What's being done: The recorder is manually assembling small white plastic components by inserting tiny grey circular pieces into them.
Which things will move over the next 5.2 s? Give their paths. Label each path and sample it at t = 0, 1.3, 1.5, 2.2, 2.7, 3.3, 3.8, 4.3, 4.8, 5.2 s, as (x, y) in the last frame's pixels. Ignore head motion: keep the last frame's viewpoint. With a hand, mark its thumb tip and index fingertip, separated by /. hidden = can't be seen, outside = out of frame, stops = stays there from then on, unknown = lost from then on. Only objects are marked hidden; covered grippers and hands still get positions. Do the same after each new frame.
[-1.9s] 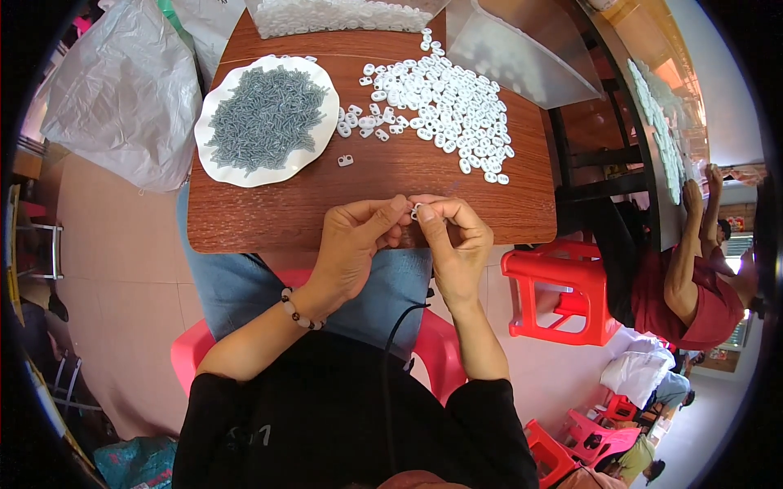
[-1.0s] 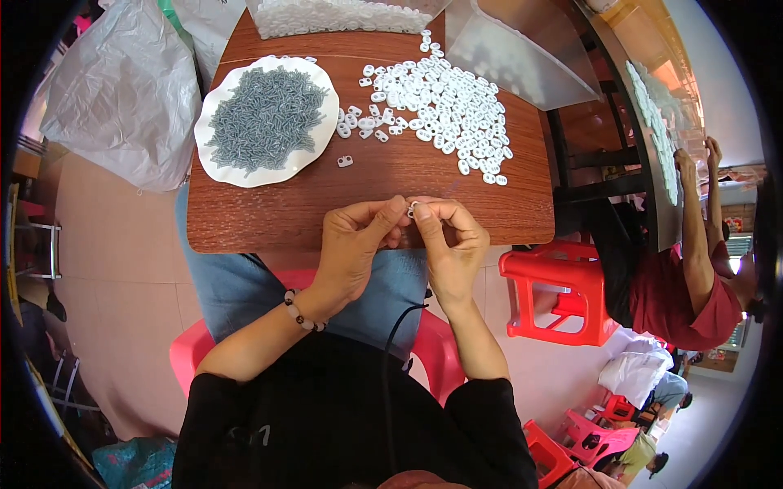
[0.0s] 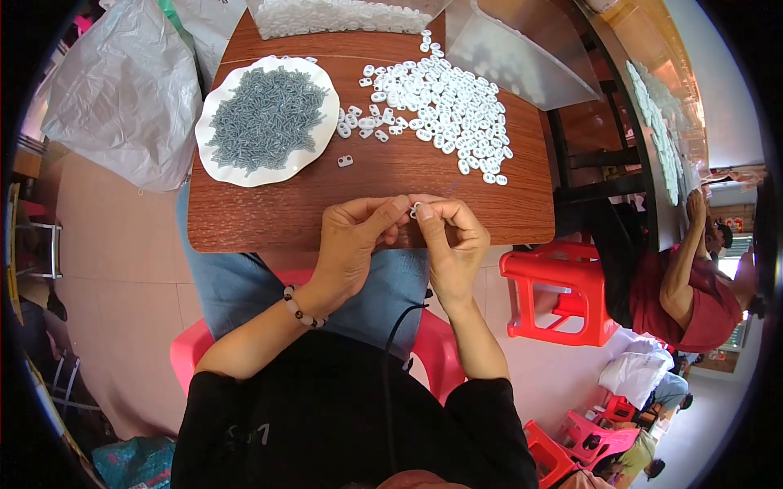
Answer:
small white plastic two-hole piece: (415, 210) (417, 204) (412, 205) (425, 198) (426, 193) (426, 188) (421, 191) (429, 191) (422, 190) hidden
left hand: (397, 203)/(405, 204) (389, 194)/(407, 204) (397, 197)/(408, 203) (349, 181)/(352, 186) (336, 172)/(337, 173) (344, 181)/(344, 182) (277, 130)/(281, 116) (300, 134)/(297, 127) (291, 124)/(288, 121) (297, 101)/(299, 119)
right hand: (425, 210)/(420, 213) (427, 203)/(420, 205) (425, 205)/(417, 207) (437, 191)/(428, 187) (426, 195)/(418, 186) (432, 187)/(424, 177) (427, 187)/(420, 182) (430, 193)/(426, 187) (419, 193)/(418, 191) (382, 163)/(380, 154)

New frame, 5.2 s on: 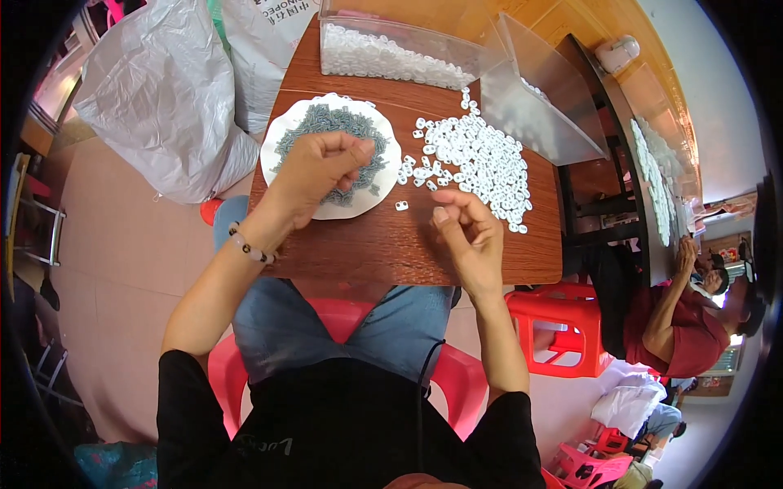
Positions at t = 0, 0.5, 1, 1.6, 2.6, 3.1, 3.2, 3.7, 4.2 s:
small white plastic two-hole piece: hidden hidden hidden hidden hidden hidden (427, 243) (437, 245) (443, 245)
left hand: (373, 148)/(369, 163) (409, 195)/(411, 209) (410, 203)/(412, 215) (389, 195)/(381, 218) (411, 215)/(401, 242) (426, 239)/(420, 249) (424, 234)/(421, 245) (426, 241)/(428, 247) (431, 245)/(431, 252)
right hand: (439, 212)/(436, 203) (418, 215)/(423, 206) (425, 208)/(423, 212) (410, 204)/(411, 209) (415, 231)/(417, 229) (434, 249)/(436, 247) (435, 247)/(434, 238) (441, 248)/(438, 236) (445, 249)/(439, 252)

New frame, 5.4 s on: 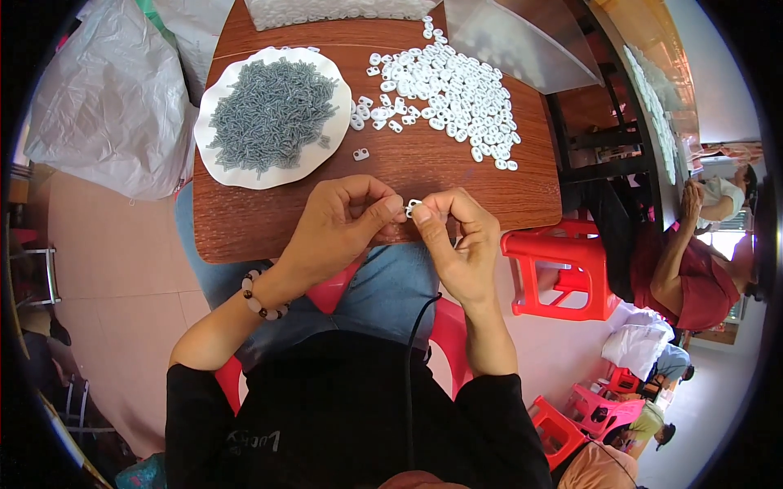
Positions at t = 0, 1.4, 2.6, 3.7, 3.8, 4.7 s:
small white plastic two-hole piece: (412, 208) (409, 208) (406, 211) (407, 202) (402, 202) (420, 179)
left hand: (400, 202)/(400, 210) (398, 201)/(400, 210) (399, 210)/(398, 217) (383, 186)/(390, 197) (388, 194)/(396, 200) (382, 202)/(383, 195)
right hand: (421, 208)/(423, 215) (415, 210)/(418, 217) (414, 214)/(416, 219) (412, 204)/(415, 213) (410, 203)/(410, 212) (428, 182)/(418, 190)

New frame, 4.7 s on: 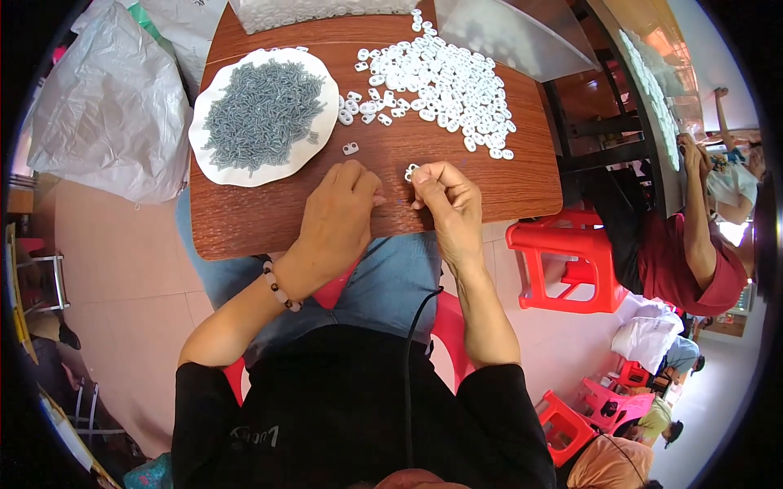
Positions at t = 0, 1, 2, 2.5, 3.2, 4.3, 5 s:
small white plastic two-hole piece: (411, 172) (405, 183) (400, 178) (396, 179) (401, 191) (393, 186) (397, 196)
left hand: (374, 197)/(375, 189) (400, 190)/(385, 166) (385, 190)/(391, 189) (380, 191)/(386, 188) (395, 185)/(394, 183) (391, 173)/(391, 176) (397, 181)/(398, 184)
right hand: (419, 175)/(410, 184) (410, 192)/(408, 192) (411, 188)/(411, 187) (407, 190)/(406, 190) (404, 199)/(414, 205) (417, 191)/(420, 169) (453, 168)/(444, 155)

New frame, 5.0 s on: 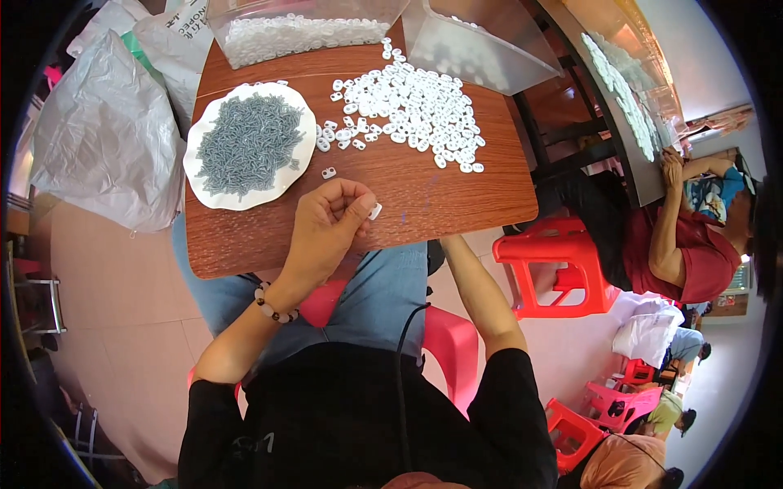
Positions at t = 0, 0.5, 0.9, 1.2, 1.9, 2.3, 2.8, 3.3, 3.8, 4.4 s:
small white plastic two-hole piece: (374, 211) (371, 204) (387, 212) (390, 218) (392, 213) (399, 219) (409, 217) (404, 217) (402, 219) (397, 216)
left hand: (373, 198)/(375, 201) (370, 191)/(370, 196) (383, 198)/(383, 203) (384, 207)/(384, 203) (382, 208)/(385, 203) (388, 212)/(391, 214) (388, 210)/(394, 224) (391, 214)/(394, 228) (391, 217)/(390, 230) (385, 208)/(393, 222)
right hand: (433, 187)/(424, 175) (408, 220)/(410, 202) (455, 259)/(453, 251) (405, 256)/(415, 232) (384, 228)/(395, 213) (401, 228)/(401, 224) (412, 224)/(412, 222) (412, 224)/(411, 227) (407, 227)/(408, 232) (403, 223)/(401, 229)

